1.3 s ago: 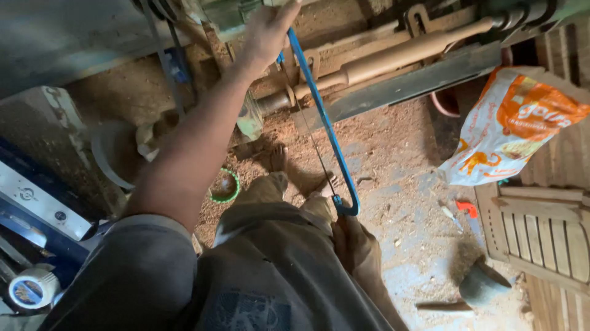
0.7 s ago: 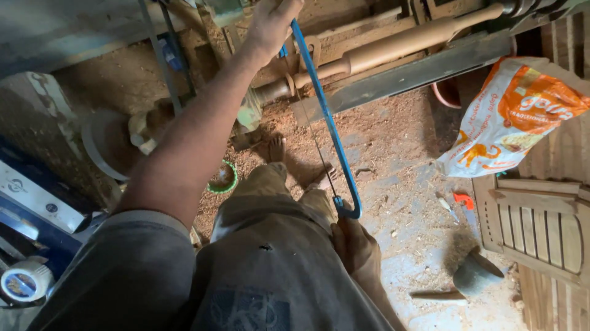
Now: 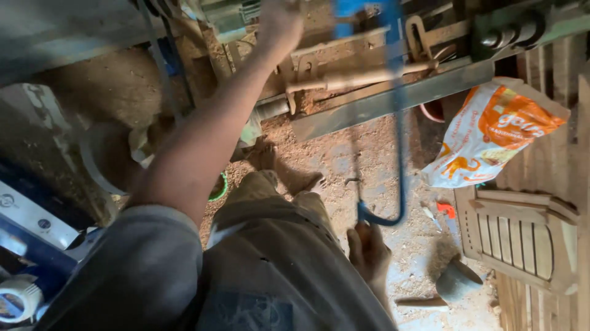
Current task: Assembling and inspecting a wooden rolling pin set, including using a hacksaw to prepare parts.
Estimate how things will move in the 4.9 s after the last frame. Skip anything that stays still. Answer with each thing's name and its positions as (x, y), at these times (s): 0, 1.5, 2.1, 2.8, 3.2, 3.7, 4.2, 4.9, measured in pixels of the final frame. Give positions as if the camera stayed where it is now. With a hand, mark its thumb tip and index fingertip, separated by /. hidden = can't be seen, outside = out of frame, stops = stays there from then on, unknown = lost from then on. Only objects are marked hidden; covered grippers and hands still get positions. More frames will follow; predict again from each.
blue hacksaw with orange handle: (383, 124) (278, 203) outside outside stops
wooden rolling pin: (361, 77) outside outside outside outside outside outside outside
left hand: (305, 18)/outside outside outside outside outside outside outside outside
right hand: (354, 232)/(361, 220) (371, 201)/(369, 187) outside outside outside outside outside outside

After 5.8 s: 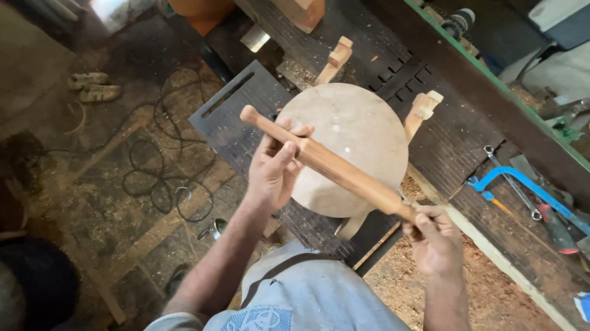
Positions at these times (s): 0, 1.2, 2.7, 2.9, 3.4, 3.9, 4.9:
wooden rolling pin: (339, 171) (385, 76) (322, 114) (324, 109) (325, 108) (322, 111) (398, 196)
round wooden rolling board with pin holder: (343, 147) (338, 152) (383, 184) (382, 181) (382, 175) stops
left hand: (284, 141)/(286, 121) (328, 83)/(327, 84) (315, 171)/(306, 165) (309, 167)/(292, 163) (263, 165)/(250, 155) (252, 157)/(258, 169) (335, 242)/(327, 236)
right hand: (426, 217)/(418, 211) (406, 148)/(397, 148) (403, 122)/(393, 124) (402, 119)/(395, 122) (400, 52)/(389, 47) (387, 42)/(393, 62) (462, 139)/(448, 134)

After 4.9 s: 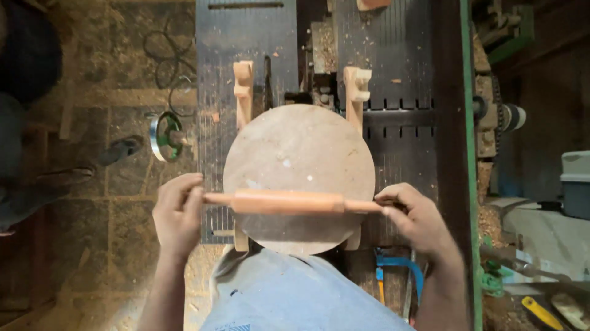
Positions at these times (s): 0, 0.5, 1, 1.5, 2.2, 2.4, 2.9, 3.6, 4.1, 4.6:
wooden rolling pin: (289, 202) (294, 170) (289, 208) (298, 75) (294, 77) (293, 75) (307, 75) (305, 76) (298, 75) (296, 75)
left hand: (198, 187)/(199, 179) (240, 141)/(216, 109) (212, 210)/(222, 191) (206, 82)/(202, 55) (169, 87)/(153, 63) (173, 70)/(168, 53) (187, 67)/(193, 62) (198, 66)/(200, 59) (194, 69)/(198, 60) (190, 66)/(197, 62)
right hand: (388, 204)/(382, 192) (351, 163)/(368, 131) (355, 217)/(355, 195) (393, 90)/(403, 60) (350, 177)/(353, 155) (418, 103)/(428, 92) (403, 76)/(404, 69) (409, 75)/(407, 69) (405, 76)/(402, 69) (400, 76)/(398, 69)

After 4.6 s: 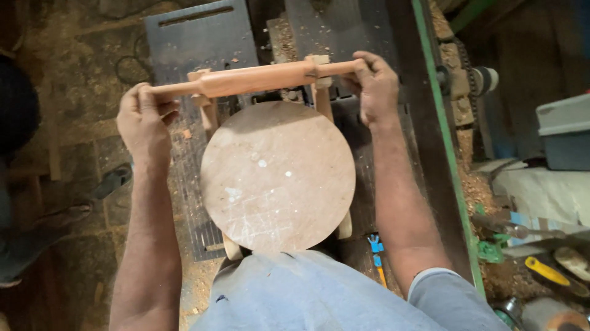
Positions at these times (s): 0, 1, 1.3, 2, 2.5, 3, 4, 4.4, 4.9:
wooden rolling pin: (256, 79) (278, 70) (269, 75) (260, 78) (256, 76) (256, 76) (260, 76) (81, 109) outside
left hand: (144, 90)/(151, 85) (151, 96)/(154, 88) (146, 95)/(156, 89) (149, 92)/(156, 87) (147, 92)/(155, 86) (147, 93)/(154, 87) (159, 96)/(159, 90) (9, 130)/(10, 98) outside
right hand: (358, 61)/(356, 54) (366, 60)/(365, 53) (361, 63)/(357, 55) (358, 60)/(355, 55) (357, 60)/(355, 54) (357, 60)/(354, 55) (356, 60)/(356, 53) (190, 178)/(192, 181) (212, 220)/(207, 208)

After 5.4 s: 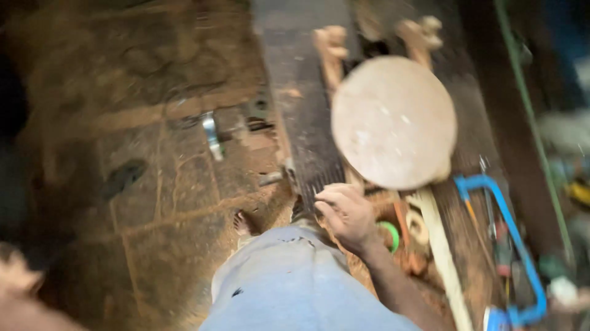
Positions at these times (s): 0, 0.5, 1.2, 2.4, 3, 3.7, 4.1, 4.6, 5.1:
round wooden rolling board with pin holder: (394, 122) (394, 122) (391, 125) (284, 113) (288, 110) (285, 99) stops
left hand: (81, 164)/(88, 161) (138, 156)/(144, 159) (345, 128)/(333, 116) (274, 57)/(273, 46) (280, 55)/(277, 44) (178, 203)/(177, 197) (188, 259)/(197, 253) (166, 212)/(182, 213) (40, 212)/(44, 214)
right hand: (322, 202)/(322, 195) (336, 139)/(352, 100) (448, 113)/(439, 111) (308, 166)/(306, 168) (308, 164)/(306, 163) (214, 146)/(209, 107) (273, 67)/(290, 29) (275, 173)/(285, 153) (311, 83)/(342, 73)

